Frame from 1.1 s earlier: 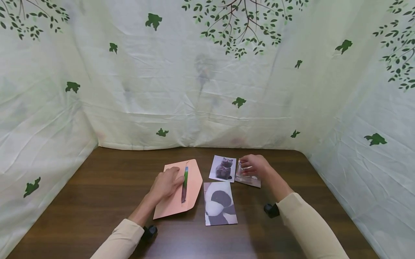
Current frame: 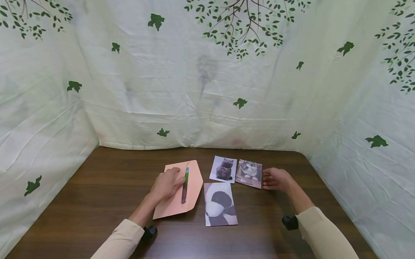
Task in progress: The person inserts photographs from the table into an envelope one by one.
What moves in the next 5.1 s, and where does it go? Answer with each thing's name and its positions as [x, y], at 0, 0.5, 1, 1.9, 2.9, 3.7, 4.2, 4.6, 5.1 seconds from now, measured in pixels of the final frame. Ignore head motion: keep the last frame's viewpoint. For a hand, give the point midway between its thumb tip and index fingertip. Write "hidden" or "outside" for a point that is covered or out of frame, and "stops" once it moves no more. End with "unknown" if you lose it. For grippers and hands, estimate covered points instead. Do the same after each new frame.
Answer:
photo of gray and white cat: [249, 173] [249, 173] [249, 171] [248, 170] [247, 169] [252, 168] [251, 166] [243, 165] [233, 163]
right hand: [258, 173] [257, 173] [256, 172] [253, 171] [253, 172] [258, 170] [257, 166] [250, 165] [240, 163]

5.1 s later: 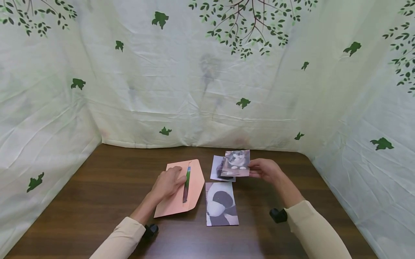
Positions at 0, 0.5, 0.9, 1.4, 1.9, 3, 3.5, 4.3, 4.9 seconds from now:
photo of gray and white cat: [236, 163] [227, 165] [220, 165] [211, 169] [205, 176] [199, 178] [195, 178] [192, 179] [192, 180]
right hand: [242, 163] [233, 164] [227, 164] [217, 167] [213, 171] [205, 172] [198, 173] [192, 176] [190, 179]

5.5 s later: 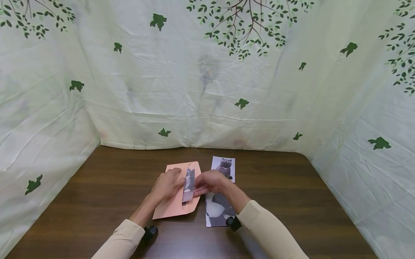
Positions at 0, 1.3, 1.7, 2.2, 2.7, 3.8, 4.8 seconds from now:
right hand: [187, 185] [181, 184] [181, 184] [181, 183] [191, 176] [219, 174] [228, 181]

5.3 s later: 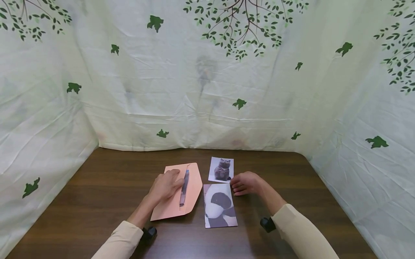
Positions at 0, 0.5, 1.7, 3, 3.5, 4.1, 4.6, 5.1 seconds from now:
large black and white panda photo: [220, 206] [218, 204] [218, 198] [206, 182] [200, 184] [199, 185] [197, 186] [195, 188]
right hand: [224, 183] [221, 183] [223, 177] [215, 165] [210, 166] [209, 167] [204, 169] [199, 170]

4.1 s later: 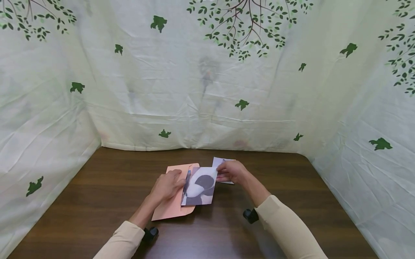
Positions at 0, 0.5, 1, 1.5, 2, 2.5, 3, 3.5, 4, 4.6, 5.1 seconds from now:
large black and white panda photo: [199, 186] [197, 188] [194, 190] [192, 191] [191, 191] [190, 190] [188, 191] stops
right hand: [210, 168] [205, 171] [201, 171] [197, 174] [195, 174] [192, 173] [189, 174] [185, 174] stops

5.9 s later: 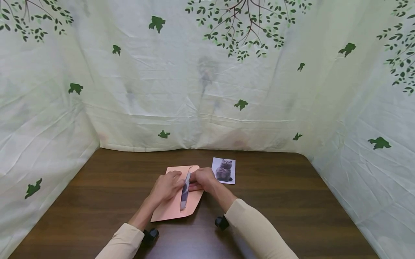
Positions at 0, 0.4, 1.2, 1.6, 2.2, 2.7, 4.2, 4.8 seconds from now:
right hand: [184, 177] [190, 175] [216, 169] [225, 169] [232, 173] [230, 174] [228, 177] [227, 174]

